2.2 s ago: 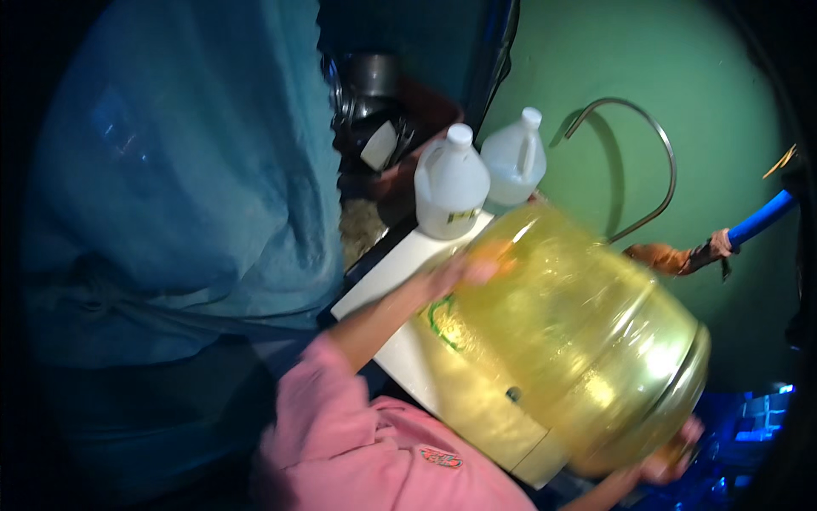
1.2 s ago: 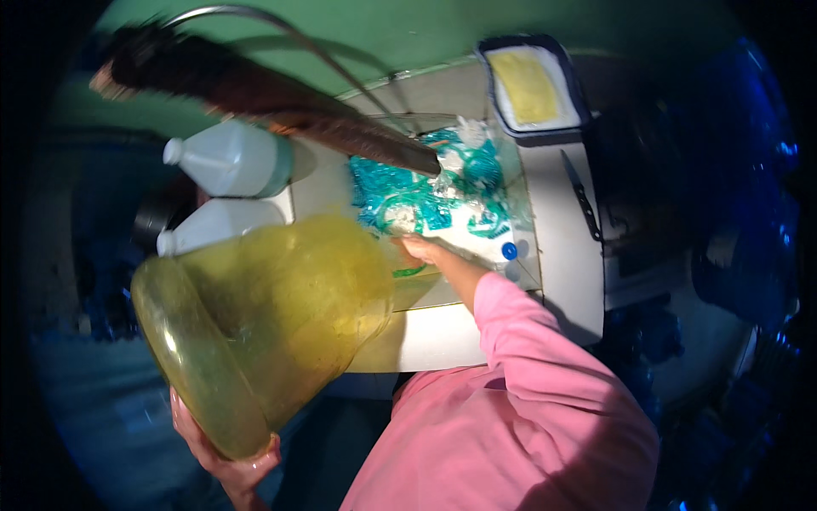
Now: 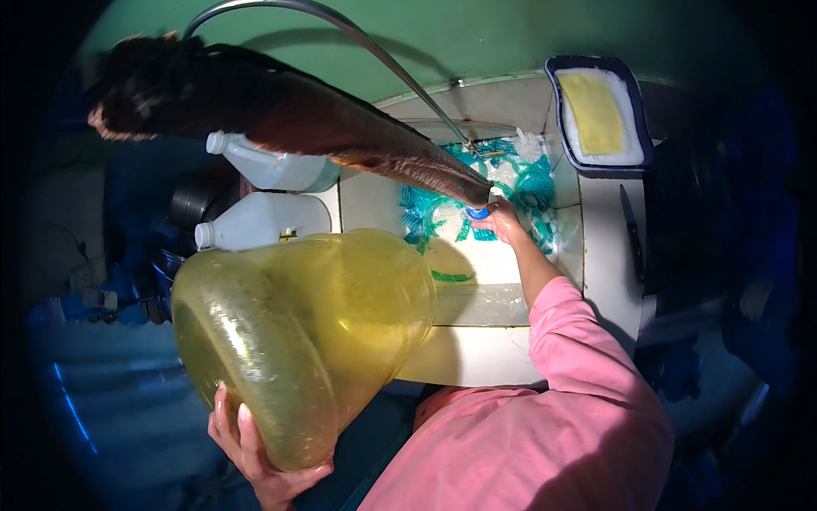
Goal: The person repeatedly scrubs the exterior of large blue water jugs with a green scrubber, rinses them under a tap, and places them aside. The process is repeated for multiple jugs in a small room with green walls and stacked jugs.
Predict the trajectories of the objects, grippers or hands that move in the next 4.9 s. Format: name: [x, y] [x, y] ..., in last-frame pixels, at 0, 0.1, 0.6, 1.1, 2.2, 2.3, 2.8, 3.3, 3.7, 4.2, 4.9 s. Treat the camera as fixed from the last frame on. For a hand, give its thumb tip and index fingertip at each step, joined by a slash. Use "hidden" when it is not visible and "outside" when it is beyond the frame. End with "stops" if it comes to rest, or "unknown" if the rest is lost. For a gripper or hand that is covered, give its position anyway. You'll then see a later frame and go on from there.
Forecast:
yellow water jug: [304, 335] [290, 347] [273, 395] [257, 431] [303, 312] [302, 314] [258, 302] [579, 317] [674, 410] [744, 352] [724, 272]
left hand: [332, 455]/[244, 406] [328, 448]/[238, 395] [335, 467]/[241, 417] [350, 491]/[275, 445] [285, 454]/[224, 413] [274, 451]/[214, 412] [222, 456]/[137, 406] [377, 422]/[273, 337] [549, 486]/[594, 422] [653, 389]/[694, 374] [645, 366]/[655, 332]
right hand: [482, 198]/[477, 198] [482, 188]/[480, 184] [466, 192]/[462, 194] [462, 198]/[457, 199] [415, 248]/[411, 249] [411, 251]/[402, 255] [479, 207]/[449, 206] [734, 350]/[723, 317] [710, 450]/[713, 438] unknown

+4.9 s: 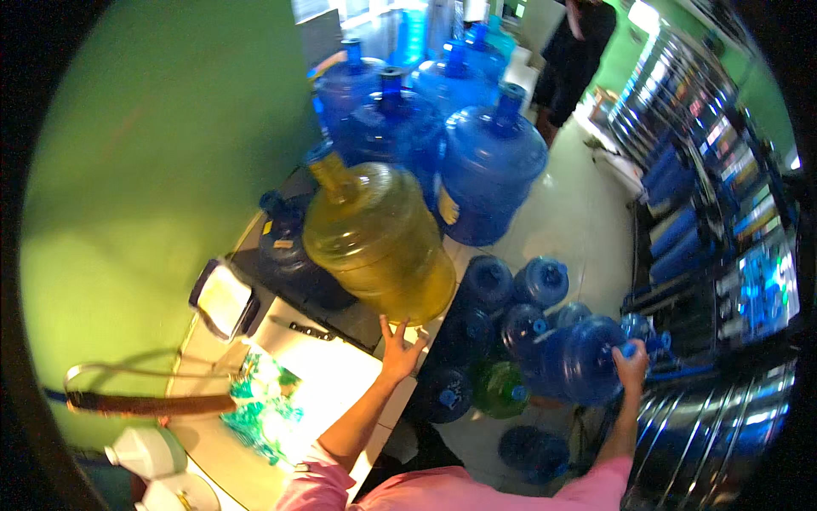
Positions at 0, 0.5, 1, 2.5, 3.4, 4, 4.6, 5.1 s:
blue water jug: [585, 360] outside [220, 459] [242, 440] [243, 441] [255, 433] [234, 437] [246, 435]
blue jug cap: [664, 341] hidden [202, 440] [221, 431] [231, 429] [225, 427] [219, 424] [241, 424]
blue hose with brown cloth sleeve: [153, 405] [153, 405] [153, 405] [153, 405] [153, 405] [153, 405] [129, 363] [115, 405]
black-handled knife: [305, 330] [305, 330] [298, 315] [295, 345] stops
plastic cap seal: hidden hidden hidden [207, 437] [230, 423] [165, 430] [186, 385] [194, 382]
left hand: [426, 341]/[407, 321] outside/[208, 497] [221, 440]/[199, 433] [187, 435]/[198, 435] [253, 430]/[223, 418] [259, 419]/[235, 415] [242, 430]/[203, 409] [259, 431]/[231, 414]

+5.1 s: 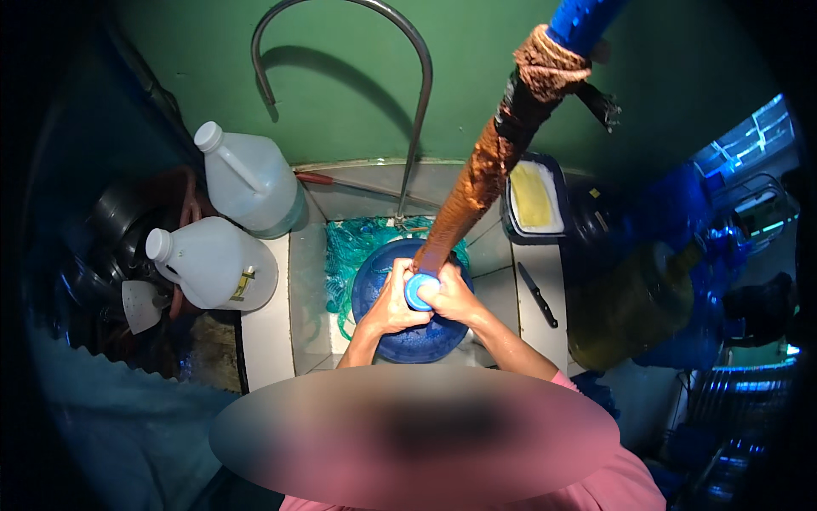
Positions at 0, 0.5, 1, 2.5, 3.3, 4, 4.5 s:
blue water jug: [411, 303] [424, 303] [427, 303] [395, 299] [367, 314] [392, 293] [406, 283]
blue jug cap: [421, 291] [414, 278] [399, 297] [405, 299] [178, 324] [372, 273] [409, 291]
yellow sponge: [531, 195] [531, 195] [491, 247] hidden [499, 278] [523, 180] [534, 197]
blue hose with brown cloth sleeve: [485, 166] [485, 166] [485, 166] [485, 166] [485, 166] [485, 166] [480, 192]
plastic cap seal: [443, 215] [460, 226] hidden hidden hidden hidden hidden
left hand: [426, 313]/[415, 270] [447, 290]/[425, 268] [433, 298]/[415, 275] [418, 286]/[388, 263] [216, 331]/[214, 304] [405, 281]/[381, 263] [448, 265]/[440, 237]
right hand: [423, 288]/[415, 267] [469, 244]/[472, 217] [474, 257]/[472, 229] [435, 282]/[421, 292] [471, 272]/[454, 271] [514, 202]/[536, 156] [386, 260]/[396, 241]

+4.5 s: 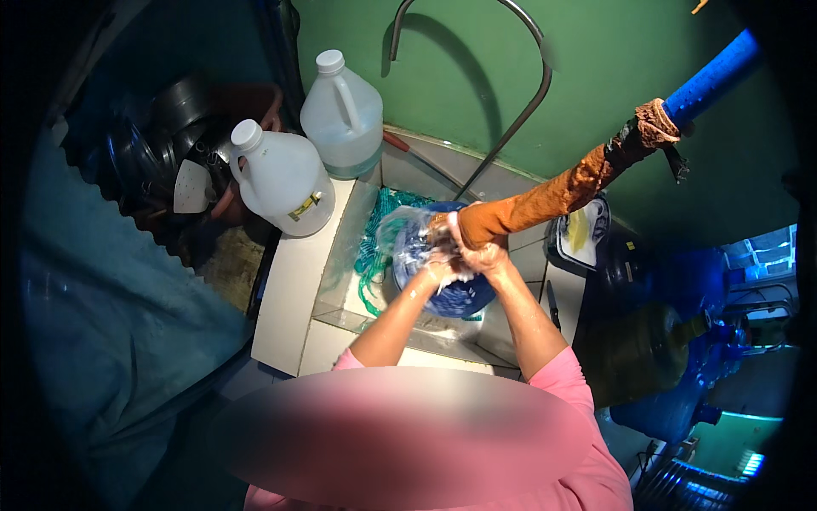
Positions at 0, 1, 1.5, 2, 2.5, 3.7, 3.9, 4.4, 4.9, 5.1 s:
blue water jug: [444, 262] [441, 261] [444, 263] [431, 262] [445, 276] [455, 279] [451, 288] [456, 287] [451, 297] [451, 286]
blue jug cap: [437, 266] [481, 316] [470, 321] stops
blue hose with brown cloth sleeve: [562, 192] [571, 197] [578, 179] [570, 172] [550, 172] [565, 185] [556, 179] [547, 180] [548, 164] [547, 165]
left hand: [484, 261]/[485, 234] [472, 254]/[456, 225] [475, 260]/[461, 241] [507, 229]/[504, 210] [494, 224]/[492, 213] [506, 230]/[505, 209] [487, 235]/[493, 216] [488, 236]/[493, 220] [482, 236]/[479, 223] [461, 132]/[450, 103]
right hand: [438, 233]/[453, 220] [482, 273]/[496, 261] [499, 211]/[497, 225] [416, 247]/[424, 226] [424, 239]/[434, 219] [466, 216]/[475, 213] [461, 226]/[471, 224] [462, 229]/[471, 228] [460, 246]/[470, 237] [494, 240]/[500, 236]

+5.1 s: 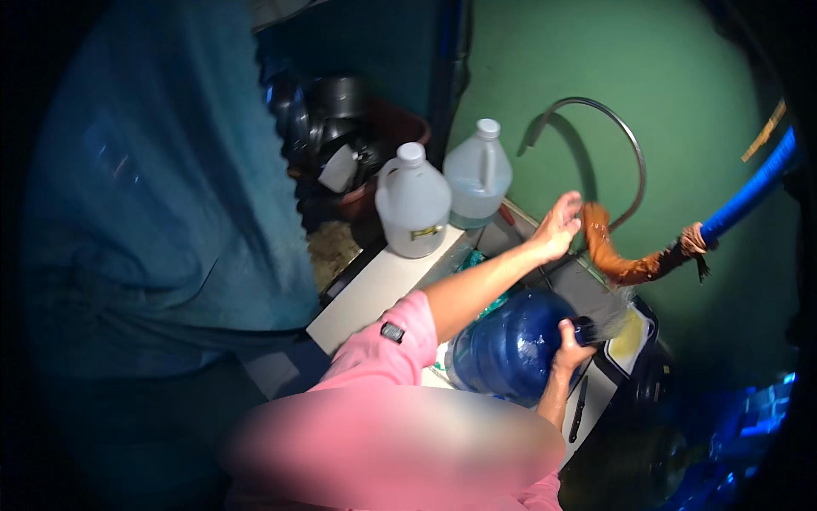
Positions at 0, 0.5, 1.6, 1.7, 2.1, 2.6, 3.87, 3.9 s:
blue water jug: [517, 345] [586, 338] [507, 267] [507, 264] [498, 259] [493, 258] [525, 334] [534, 339]
blue hose with brown cloth sleeve: [628, 266] [645, 272] stops
left hand: [571, 223]/[570, 196] [513, 312]/[513, 286] [485, 312]/[514, 159] [493, 335]/[540, 171] [497, 373]/[583, 192] [489, 376]/[588, 185] [475, 274]/[468, 247] [490, 280]/[484, 249]
right hand: [566, 319]/[571, 318] [700, 450]/[699, 437] [524, 326]/[516, 319] [523, 327]/[515, 317] [511, 326]/[498, 316] [503, 329]/[492, 322] [583, 357]/[581, 356] [587, 354]/[585, 353]

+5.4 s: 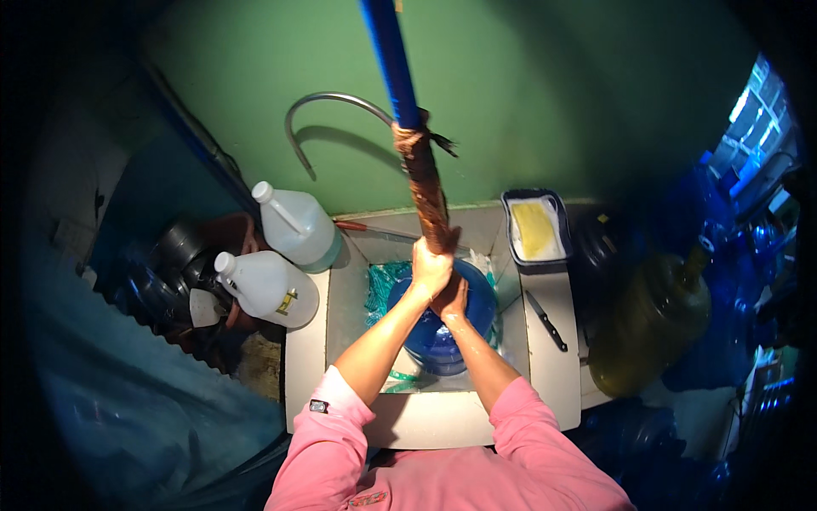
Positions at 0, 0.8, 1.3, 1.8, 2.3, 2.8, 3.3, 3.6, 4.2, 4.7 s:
blue water jug: [442, 317] [418, 311] [417, 318] [420, 329] [501, 334] [405, 309] [275, 391] [277, 385] stops
blue jug cap: [494, 361] [494, 361] [494, 361] [494, 361] [494, 361] [494, 361] [494, 361] [486, 351] [465, 329] [445, 308]
blue hose with brown cloth sleeve: [425, 192] [421, 200] [425, 205] [401, 206] [417, 213] stops
left hand: [456, 232]/[450, 247] [443, 252]/[443, 221] [438, 247]/[439, 230] [410, 208]/[413, 195] [406, 340]/[399, 318] [314, 389]/[286, 327] [272, 481]/[186, 404] [274, 486]/[187, 411] [287, 484]/[197, 412] [295, 475]/[217, 405]
right hand: [421, 281]/[432, 275] [430, 260]/[436, 244] [424, 275]/[428, 254] [429, 288]/[433, 272] [693, 254]/[666, 238] [613, 256]/[582, 249] [374, 350]/[368, 367] [471, 369]/[474, 368] [469, 371]/[474, 366] [444, 293]/[439, 298]

